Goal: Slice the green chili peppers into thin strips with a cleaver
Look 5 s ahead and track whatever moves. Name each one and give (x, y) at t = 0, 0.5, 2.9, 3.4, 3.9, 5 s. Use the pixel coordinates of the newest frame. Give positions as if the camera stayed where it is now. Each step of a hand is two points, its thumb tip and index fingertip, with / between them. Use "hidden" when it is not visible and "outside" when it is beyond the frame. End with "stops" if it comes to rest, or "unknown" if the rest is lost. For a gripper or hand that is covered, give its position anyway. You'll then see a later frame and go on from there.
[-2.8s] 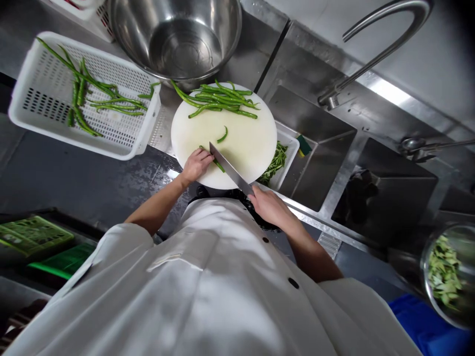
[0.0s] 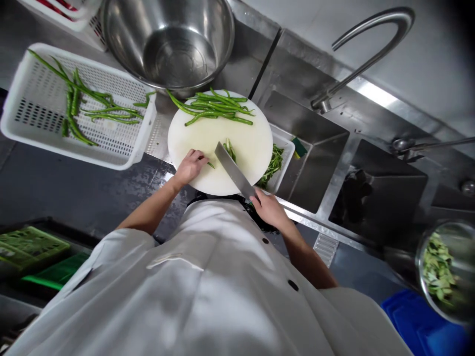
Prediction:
steel cleaver: (237, 173) (228, 178) (282, 160) (248, 169) (253, 171) (252, 163)
left hand: (203, 162)/(209, 162) (202, 165)/(207, 165) (83, 115)/(73, 108) (85, 117)/(66, 111) (108, 101)/(107, 112) (120, 119)/(119, 114)
right hand: (252, 197)/(251, 196) (249, 201)/(249, 197) (274, 184)/(275, 191) (244, 191)/(246, 196) (247, 193)/(249, 199) (247, 185)/(248, 191)

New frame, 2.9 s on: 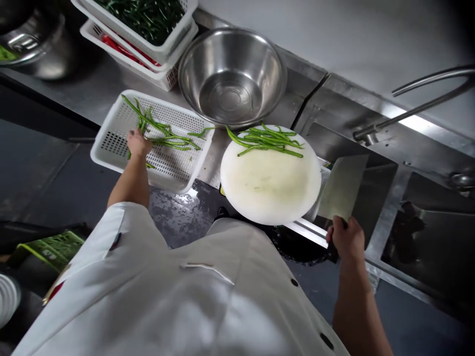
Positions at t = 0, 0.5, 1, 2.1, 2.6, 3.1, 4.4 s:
steel cleaver: (342, 194) (299, 198) (303, 200) (303, 192) (311, 195) (315, 205) (291, 210)
bunch of green chili peppers: (171, 141) (171, 141) (178, 139) (177, 140) (265, 149) (261, 154) (263, 157)
left hand: (149, 141)/(142, 135) (147, 142)/(134, 136) (171, 130)/(169, 139) (179, 145)/(178, 141) (266, 152)/(269, 147) (256, 157)/(257, 155) (260, 192)/(262, 190)
right hand: (332, 217)/(334, 225) (297, 221)/(297, 225) (299, 223)/(298, 229) (300, 215)/(297, 220) (311, 214)/(309, 221) (322, 230)/(318, 233) (314, 238)/(310, 235)

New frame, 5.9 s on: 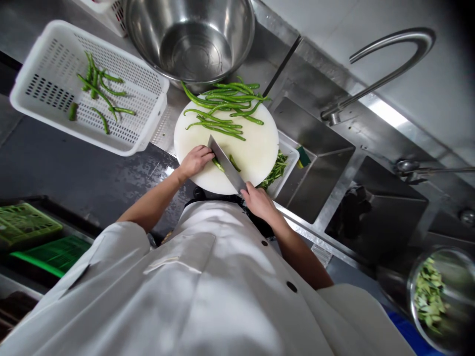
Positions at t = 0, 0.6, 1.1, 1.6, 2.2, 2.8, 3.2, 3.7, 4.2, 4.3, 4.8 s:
steel cleaver: (228, 167) (228, 168) (207, 174) (285, 171) (248, 180) (233, 149) (245, 181) (236, 179) (222, 164) stops
left hand: (211, 158)/(215, 159) (209, 158)/(214, 162) (166, 126)/(167, 128) (233, 131)/(234, 134) (216, 165)/(219, 163) (209, 172)/(217, 172) (216, 169)/(219, 169) (215, 168)/(218, 170) (213, 168)/(216, 171) (208, 162)/(211, 164) (205, 157)/(209, 160)
right hand: (243, 193)/(245, 190) (240, 190)/(242, 190) (224, 199)/(225, 198) (282, 193)/(278, 196) (262, 210)/(260, 206) (246, 175)/(244, 172) (264, 210)/(264, 208) (250, 200)/(252, 199) (239, 191)/(240, 188) stops

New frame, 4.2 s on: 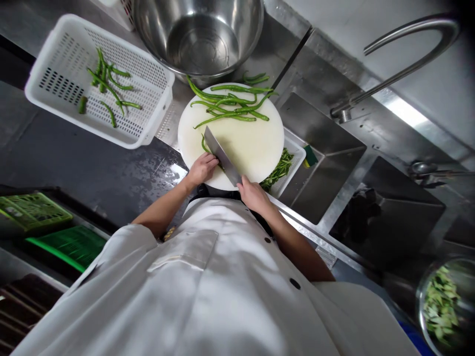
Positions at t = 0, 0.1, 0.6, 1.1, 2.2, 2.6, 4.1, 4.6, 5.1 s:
steel cleaver: (224, 159) (224, 160) (223, 163) (214, 151) (223, 160) (251, 166) (230, 165) (227, 163) (214, 148)
green chili pepper with curled tip: (212, 156) (211, 155) (210, 152) hidden (245, 156) hidden hidden hidden hidden
long green chili pepper: hidden hidden hidden hidden (195, 99) (210, 153) (208, 150) (213, 156) (209, 152)
left hand: (215, 163)/(218, 167) (210, 156)/(213, 159) (208, 152)/(211, 155) (206, 151)/(210, 155) (203, 104)/(204, 103) (212, 159)/(217, 157) (216, 159)/(218, 163) (205, 148)/(210, 151) (203, 148)/(207, 152)
right hand: (241, 187)/(242, 184) (238, 185)/(239, 182) (237, 187)/(240, 185) (229, 177)/(231, 175) (233, 185)/(232, 188) (261, 193)/(260, 192) (243, 187)/(245, 184) (242, 186)/(244, 183) (231, 175)/(233, 173)

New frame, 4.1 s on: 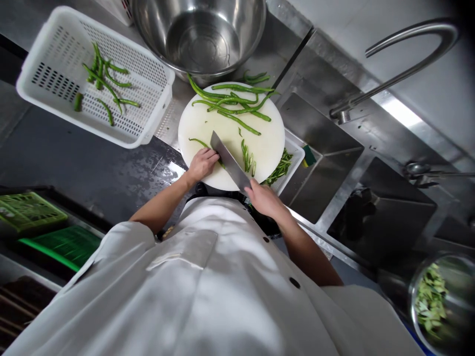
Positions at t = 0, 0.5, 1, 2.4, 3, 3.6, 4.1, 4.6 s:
steel cleaver: (232, 165) (229, 163) (216, 148) (236, 171) (229, 165) (242, 163) (251, 158) (245, 164)
long green chili pepper: (209, 149) (213, 156) (209, 152) (215, 158) (215, 154) hidden hidden hidden
straight green chili pepper: (240, 122) (240, 122) (240, 122) (240, 122) (240, 122) (242, 121) (222, 133) (218, 159)
left hand: (217, 158)/(219, 162) (206, 148)/(210, 150) (204, 148)/(208, 152) (210, 156)/(214, 157) (211, 155)/(215, 158) (237, 120)/(239, 120) (209, 128)/(214, 130) (215, 160)/(217, 159)
right hand: (245, 187)/(246, 184) (243, 186)/(245, 183) (233, 175)/(234, 174) (251, 198)/(252, 195) (244, 188)/(245, 188) (249, 189)/(250, 193) (259, 184)/(258, 187) unknown

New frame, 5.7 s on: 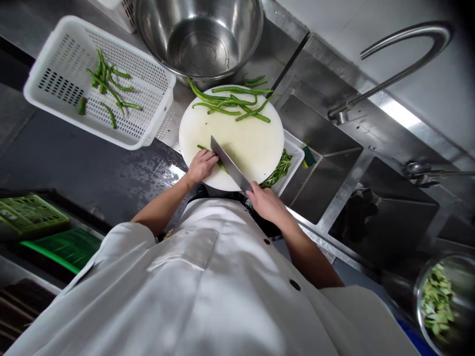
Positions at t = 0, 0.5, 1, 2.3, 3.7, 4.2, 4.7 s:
steel cleaver: (232, 167) (223, 156) (225, 163) (212, 156) (228, 164) (228, 164) (247, 164)
straight green chili pepper: (215, 160) (211, 156) (211, 159) (204, 159) (243, 154) (243, 154) hidden
small bunch of green chili peppers: (255, 82) (255, 82) (255, 82) (255, 82) hidden hidden (222, 106)
left hand: (216, 160)/(219, 162) (215, 161)/(219, 163) (201, 151)/(206, 153) (199, 155)/(204, 159) unknown
right hand: (245, 192)/(248, 190) (239, 184)/(240, 182) (241, 188)/(244, 184) (227, 184)/(230, 179) (238, 195)/(237, 194) (239, 195)/(238, 193) (254, 189)/(250, 185)

